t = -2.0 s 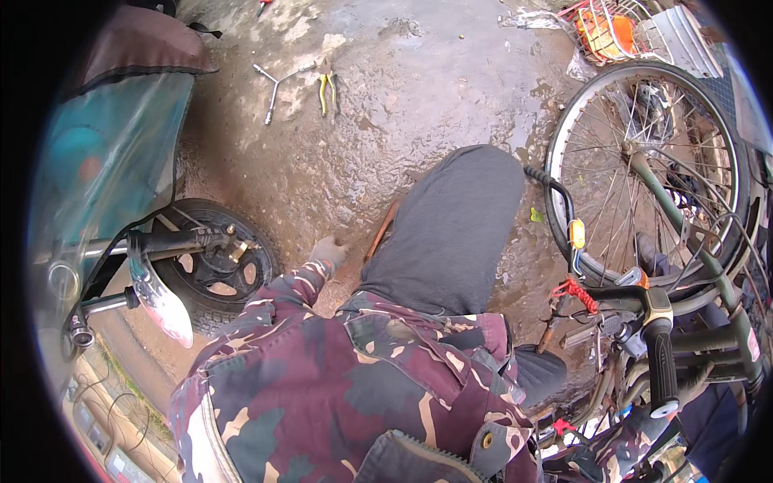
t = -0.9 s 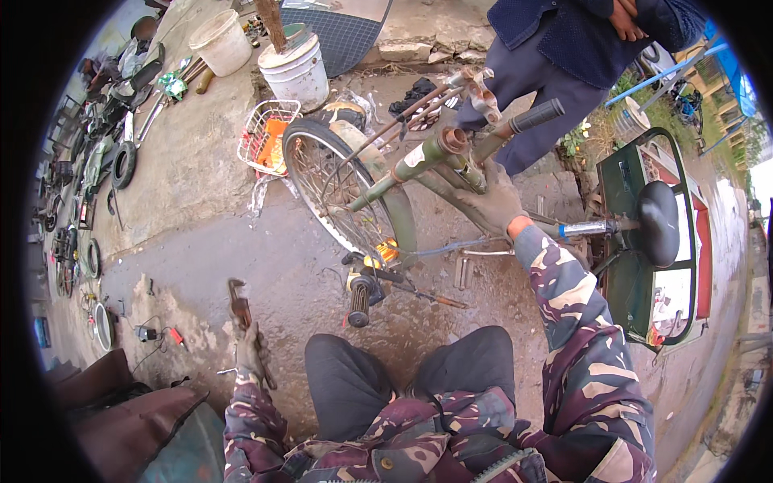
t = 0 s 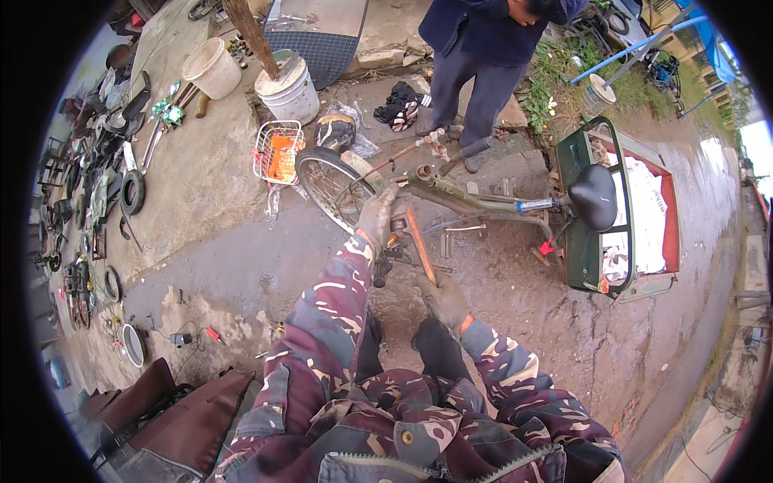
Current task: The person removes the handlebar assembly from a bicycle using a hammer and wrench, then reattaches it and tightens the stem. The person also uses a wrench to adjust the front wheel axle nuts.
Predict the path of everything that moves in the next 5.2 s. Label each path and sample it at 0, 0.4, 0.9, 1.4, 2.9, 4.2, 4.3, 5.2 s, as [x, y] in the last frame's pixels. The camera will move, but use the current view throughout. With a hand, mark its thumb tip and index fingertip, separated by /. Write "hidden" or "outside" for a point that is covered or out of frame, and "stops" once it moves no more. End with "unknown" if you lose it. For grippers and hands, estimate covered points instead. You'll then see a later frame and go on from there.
orange-handled pipe wrench: [418, 239] [399, 223] [421, 223] [421, 220] [401, 229] [417, 231] [419, 230] [407, 225]
left hand: [397, 186]/[404, 193] [398, 172]/[397, 173] [406, 173]/[398, 185] [401, 180]/[394, 187] [399, 182]/[392, 191] [395, 193]/[390, 201] [395, 193]/[391, 203] [398, 184]/[393, 185]
right hand: [422, 278]/[420, 287] [377, 257]/[371, 264] [419, 263]/[411, 270] [429, 231]/[415, 255] [397, 244]/[381, 266] [422, 243]/[416, 268] [425, 242]/[421, 267] [406, 242]/[391, 264]

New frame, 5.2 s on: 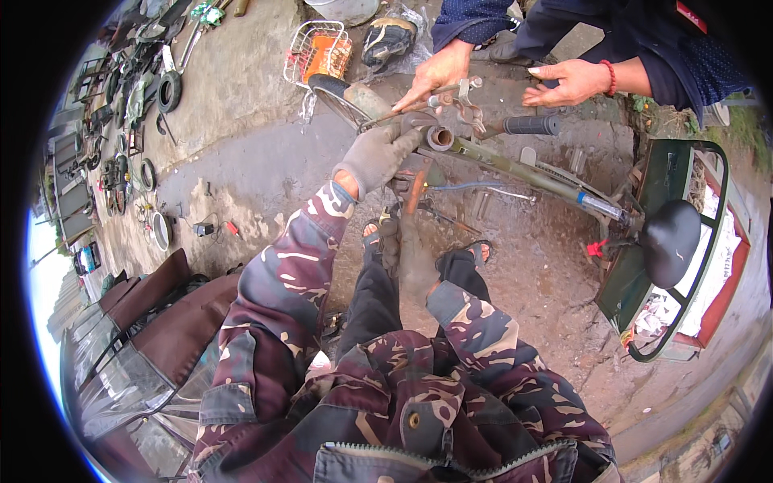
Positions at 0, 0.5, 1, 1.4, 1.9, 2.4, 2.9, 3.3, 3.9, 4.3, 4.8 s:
orange-handled pipe wrench: [414, 193] [441, 192] [426, 193] [479, 170] [430, 192] [480, 180] [444, 194] [460, 190] [481, 176] [437, 192] [487, 168]
left hand: [413, 138]/[411, 134] [433, 130]/[424, 141] [419, 135]/[418, 136] [432, 149]/[432, 143] [420, 131]/[425, 130] [433, 145]/[435, 149] [420, 142]/[426, 137] [427, 145]/[428, 145] [433, 148]/[434, 155] [419, 139]/[422, 139] [431, 150]/[430, 153]
right hand: [406, 215]/[382, 235] [437, 216]/[417, 243] [423, 218]/[403, 245] [504, 188]/[506, 218] [428, 215]/[406, 242] [493, 196]/[493, 228] [451, 211]/[436, 240] [470, 207]/[460, 235] [491, 192]/[496, 219] [437, 214]/[422, 238] [500, 184]/[506, 210]

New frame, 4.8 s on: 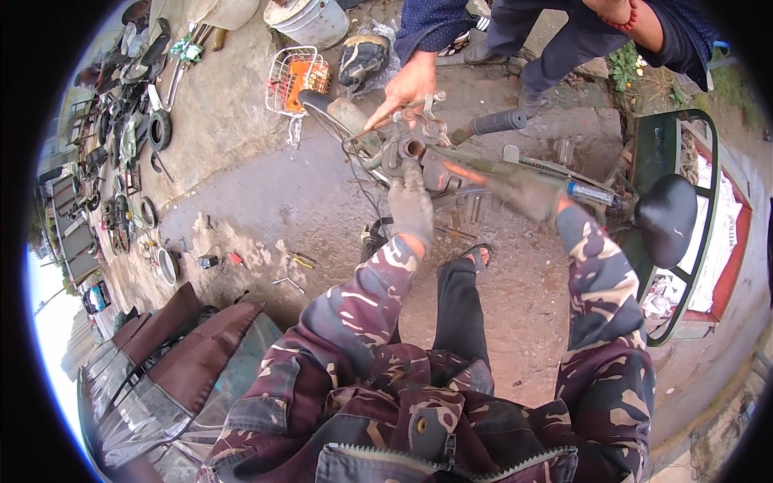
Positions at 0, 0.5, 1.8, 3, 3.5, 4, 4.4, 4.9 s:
orange-handled pipe wrench: [465, 174] [440, 196] [465, 166] [421, 203] [457, 179] [399, 203] [455, 182] [400, 203]
left hand: [408, 164]/[410, 166] [393, 155]/[411, 167] [404, 158]/[416, 163] [392, 152]/[398, 156] [403, 161]/[414, 165] [390, 146]/[396, 145] [402, 155]/[408, 155] [394, 140]/[398, 136]
right hand: [478, 189]/[491, 213] [456, 221]/[457, 247] [486, 181]/[499, 208] [428, 221]/[419, 250] [474, 188]/[486, 217] [400, 228]/[380, 254] [474, 197]/[484, 231] [396, 224]/[377, 249]

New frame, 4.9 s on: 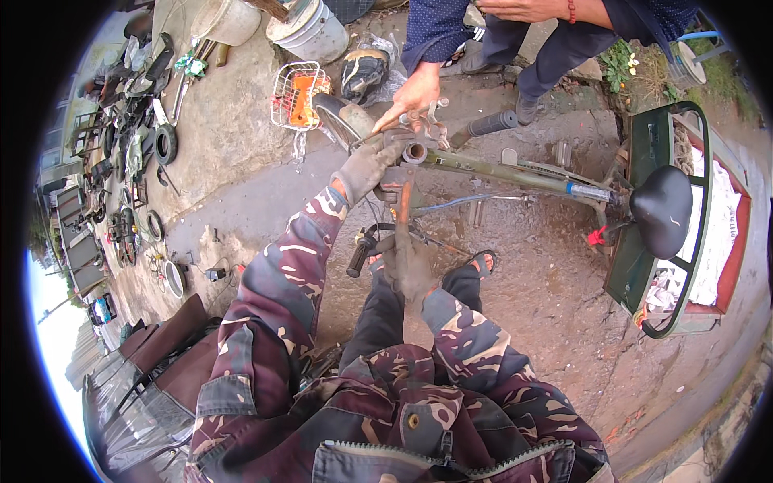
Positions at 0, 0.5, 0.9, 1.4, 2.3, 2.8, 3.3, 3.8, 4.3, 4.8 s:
orange-handled pipe wrench: [405, 208] [455, 189] [405, 207] [431, 203] [429, 204] [457, 183] [395, 202] [451, 189] [426, 203] [418, 203]
left hand: [398, 147]/[401, 145] [405, 160]/[411, 163] [397, 151]/[400, 148] [399, 156]/[403, 151] [400, 154]/[405, 152] [403, 163]/[407, 161] [398, 145]/[401, 141] [404, 159]/[411, 161] [398, 157]/[401, 153] [396, 155]/[401, 151]
right hand: [402, 228]/[384, 252] [467, 200]/[471, 232] [408, 226]/[392, 253] [439, 218]/[432, 250] [436, 218]/[428, 247] [471, 197]/[481, 232] [394, 225]/[370, 247] [464, 203]/[468, 234] [430, 218]/[425, 237] [422, 223]/[410, 250]

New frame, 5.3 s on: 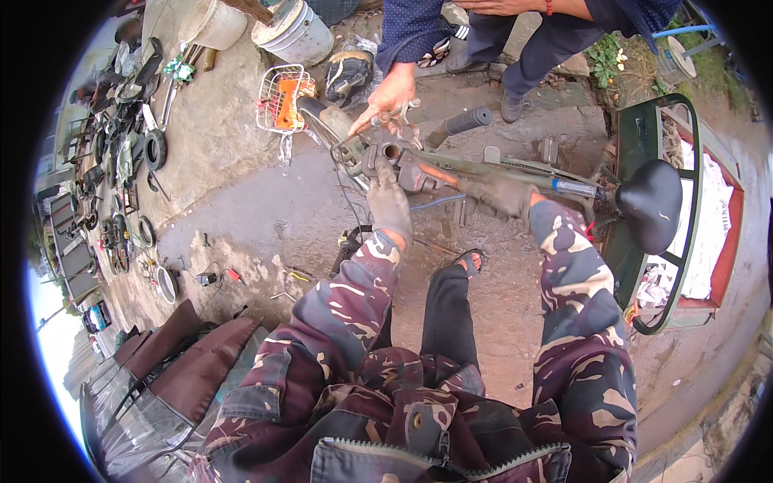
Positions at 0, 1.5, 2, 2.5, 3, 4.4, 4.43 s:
orange-handled pipe wrench: [438, 175] [399, 203] [406, 203] [431, 182] [374, 198] [415, 200] [411, 201]
left hand: [384, 171]/[389, 162] [375, 150]/[382, 151] [375, 153]/[382, 154] [372, 157]/[384, 157] [370, 143]/[375, 144] [374, 155]/[384, 159] [372, 154]/[383, 158]
right hand: [460, 189]/[470, 217] [404, 219]/[397, 248] [413, 221]/[404, 250] [447, 197]/[453, 225] [372, 224]/[351, 247] [427, 214]/[426, 239] [419, 219]/[415, 245]

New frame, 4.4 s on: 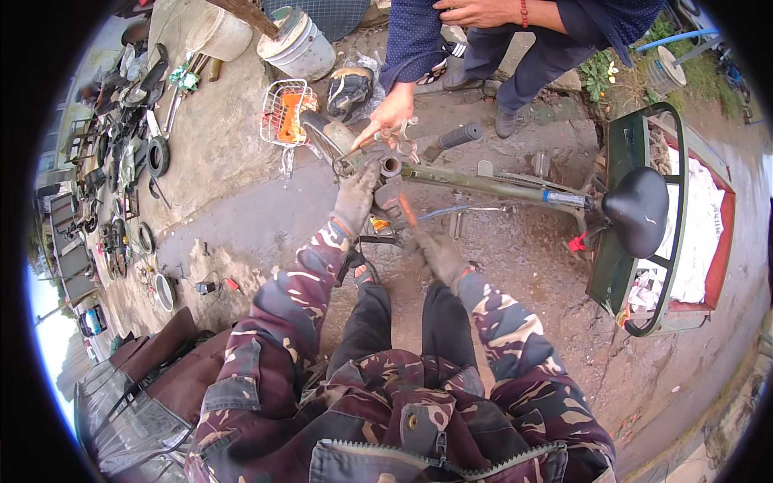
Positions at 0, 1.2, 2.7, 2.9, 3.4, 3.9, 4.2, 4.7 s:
orange-handled pipe wrench: [408, 211] [319, 284] [335, 316] [335, 317] [352, 313] [365, 304] [358, 296] [340, 302]
rusty headset locknut: [390, 165] [409, 161] [410, 161] [402, 163] [411, 158] [406, 162] [403, 158] [406, 166]
left hand: [373, 166]/[383, 171] [265, 263]/[275, 248] [287, 278]/[308, 290] [290, 274]/[309, 287] [310, 260]/[327, 275] [325, 247]/[342, 244] [318, 241]/[336, 257] [312, 252]/[327, 253]
right hand: [416, 228]/[412, 253] [388, 162]/[419, 161] [388, 165]/[407, 151] [390, 173]/[393, 146] [396, 169]/[411, 159] [385, 165]/[407, 154] [377, 158]/[393, 143] [384, 165]/[387, 154]

